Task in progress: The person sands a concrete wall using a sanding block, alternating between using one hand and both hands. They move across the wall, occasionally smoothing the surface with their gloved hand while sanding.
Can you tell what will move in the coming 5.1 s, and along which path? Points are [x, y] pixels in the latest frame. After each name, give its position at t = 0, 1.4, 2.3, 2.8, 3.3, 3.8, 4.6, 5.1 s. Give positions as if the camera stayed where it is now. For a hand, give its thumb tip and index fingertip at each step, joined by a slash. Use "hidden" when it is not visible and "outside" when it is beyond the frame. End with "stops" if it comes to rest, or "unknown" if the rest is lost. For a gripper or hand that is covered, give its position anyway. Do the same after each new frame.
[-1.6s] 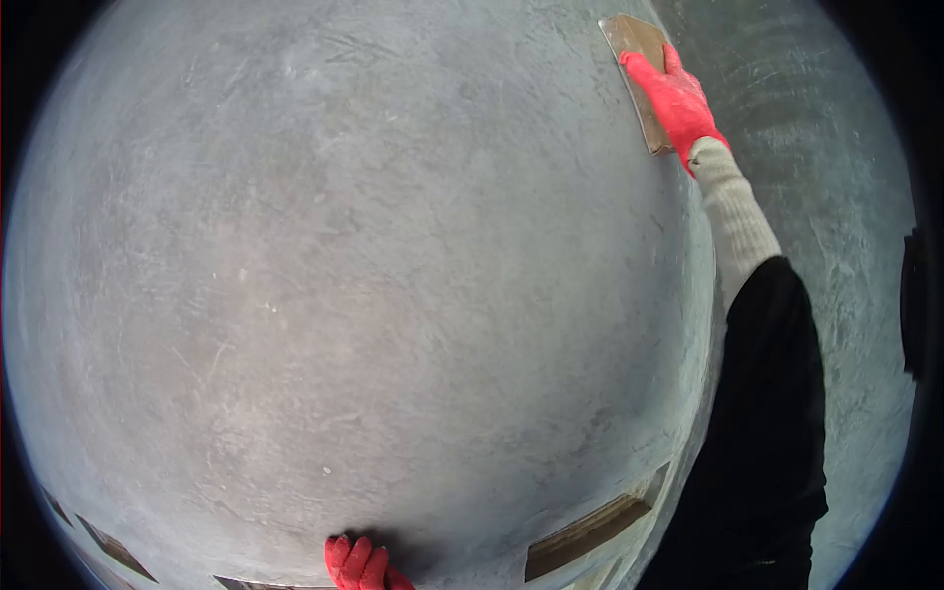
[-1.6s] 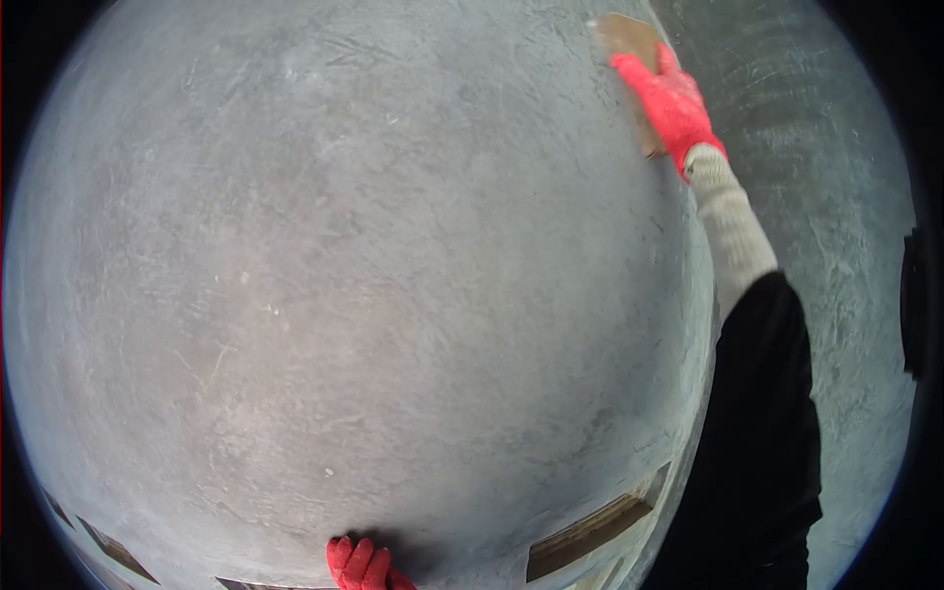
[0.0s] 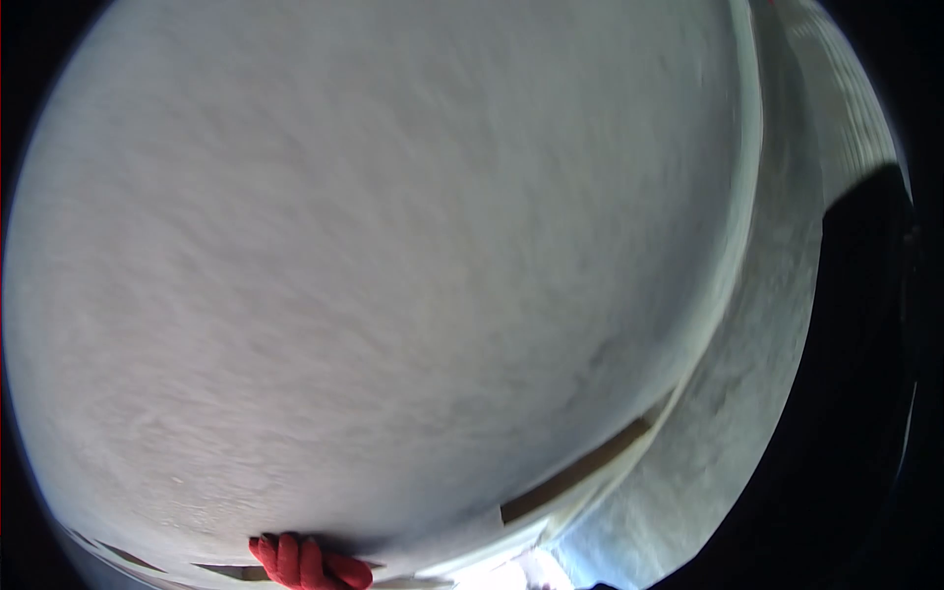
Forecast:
brown sanding block: hidden [731, 260] [695, 336] [697, 325] [726, 47] [655, 367] [661, 306] [622, 404]

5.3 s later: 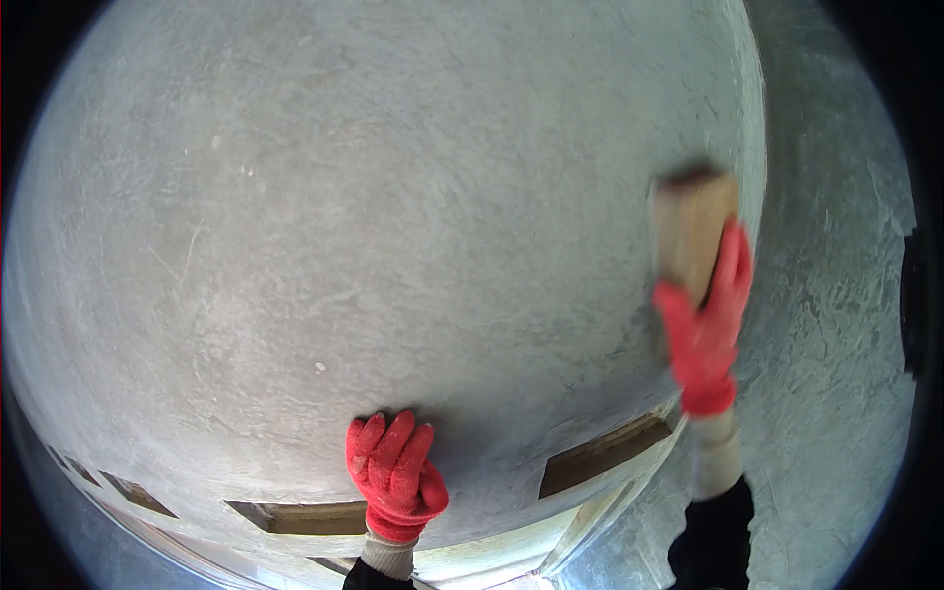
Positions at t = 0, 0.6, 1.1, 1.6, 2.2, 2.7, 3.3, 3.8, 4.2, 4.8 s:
brown sanding block: [690, 243] [659, 206] [628, 353] [698, 155] [693, 162] [671, 71] [685, 78] [681, 281] [665, 338] [682, 276]
right hand: [658, 289]/[730, 228] [635, 271]/[703, 188] [604, 384]/[674, 326] [671, 179]/[736, 114] [667, 194]/[735, 133] [646, 15]/outside [665, 101]/[686, 48] [644, 315]/[720, 254] [627, 361]/[705, 310] [645, 313]/[722, 257]

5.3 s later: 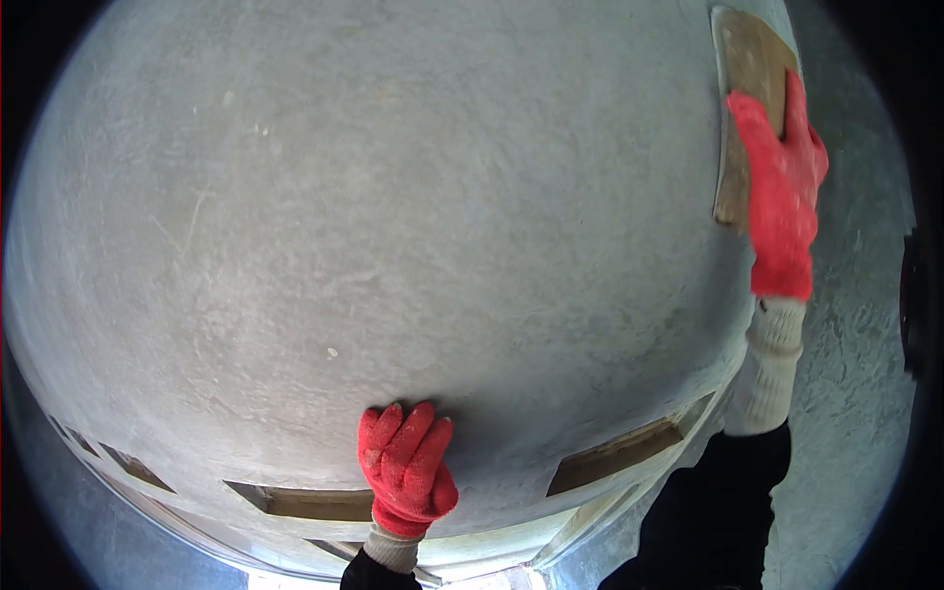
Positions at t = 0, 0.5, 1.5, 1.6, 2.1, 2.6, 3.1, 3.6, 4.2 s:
brown sanding block: [752, 103] [742, 165] [695, 333] [701, 317] [681, 353] [741, 98] [728, 121] [694, 310] [673, 364]
right hand: [728, 114]/[785, 90] [708, 189]/[779, 145] [658, 354]/[737, 307] [660, 346]/[738, 296] [637, 384]/[718, 341] [719, 102]/[774, 88] [695, 144]/[769, 113] [648, 346]/[731, 302] [635, 386]/[713, 348]

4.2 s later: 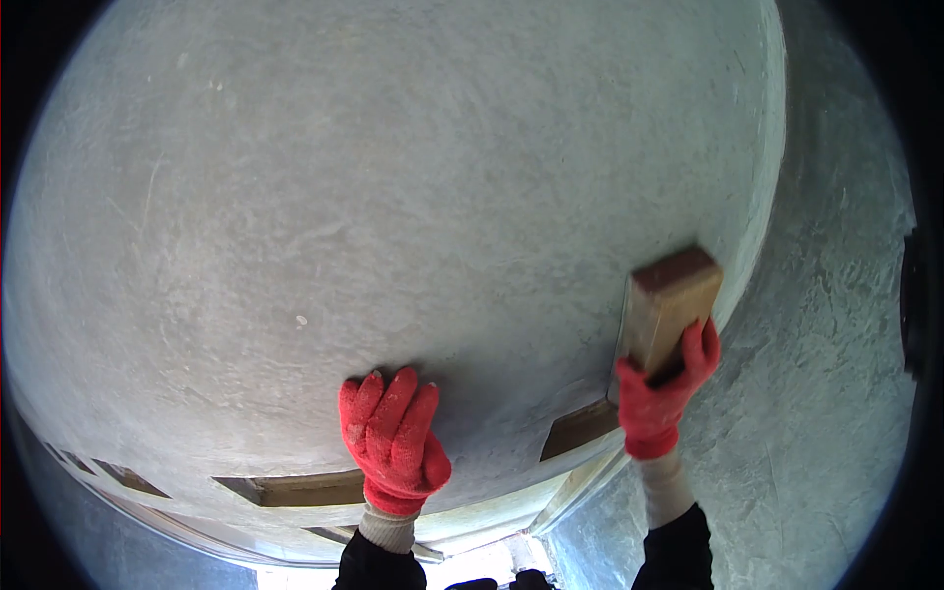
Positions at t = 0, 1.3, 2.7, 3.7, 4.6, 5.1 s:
brown sanding block: [665, 316] [660, 311] [726, 110] [679, 287] [700, 211] [670, 299]
right hand: [627, 340]/[706, 298] [618, 345]/[697, 301] [706, 127]/[760, 97] [641, 309]/[720, 263] [666, 247]/[742, 193] [631, 330]/[710, 286]

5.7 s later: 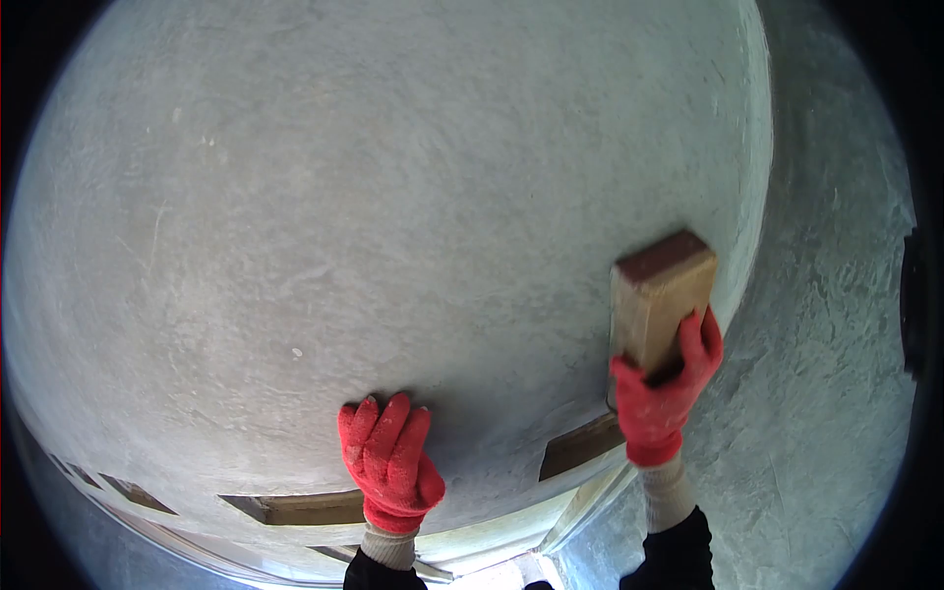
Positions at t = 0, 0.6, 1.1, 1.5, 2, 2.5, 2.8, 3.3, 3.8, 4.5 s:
brown sanding block: [659, 305] [697, 181] [688, 71] [642, 325] [670, 282] [699, 60] [654, 320] [669, 299] [696, 66] [694, 125]
right hand: [624, 339]/[696, 293] [664, 210]/[734, 157] [666, 86]/[725, 54] [599, 370]/[674, 322] [631, 315]/[713, 265] [681, 66]/[730, 43] [614, 346]/[694, 293] [631, 320]/[714, 268] [688, 58]/[732, 30] [665, 151]/[718, 96]

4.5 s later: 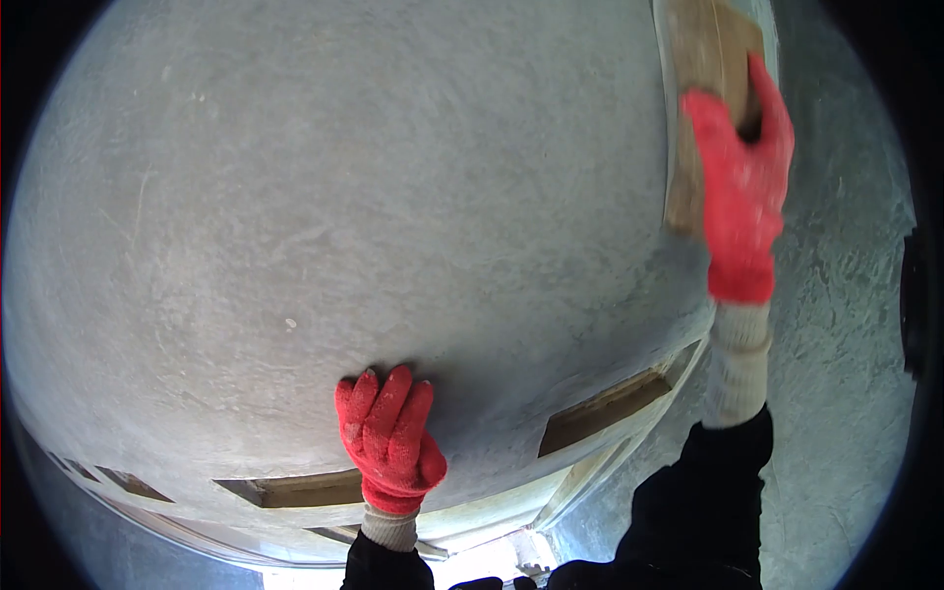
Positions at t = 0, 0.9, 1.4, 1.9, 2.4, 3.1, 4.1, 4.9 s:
brown sanding block: [710, 97] [655, 323] [690, 254] [747, 136] [714, 276] [711, 322] [704, 315] [757, 193]
left hand: [424, 428]/[425, 384] [388, 446]/[390, 405] [379, 437]/[374, 395] [375, 446]/[375, 406] [373, 447]/[370, 412] [365, 442]/[363, 409] [392, 431]/[371, 402] [398, 433]/[378, 402]
right hand: [680, 120]/[733, 72] [616, 346]/[693, 300] [653, 293]/[729, 244] [729, 129]/[762, 112] [670, 314]/[728, 282] [672, 344]/[724, 330] [665, 342]/[712, 323] [730, 203]/[782, 181]

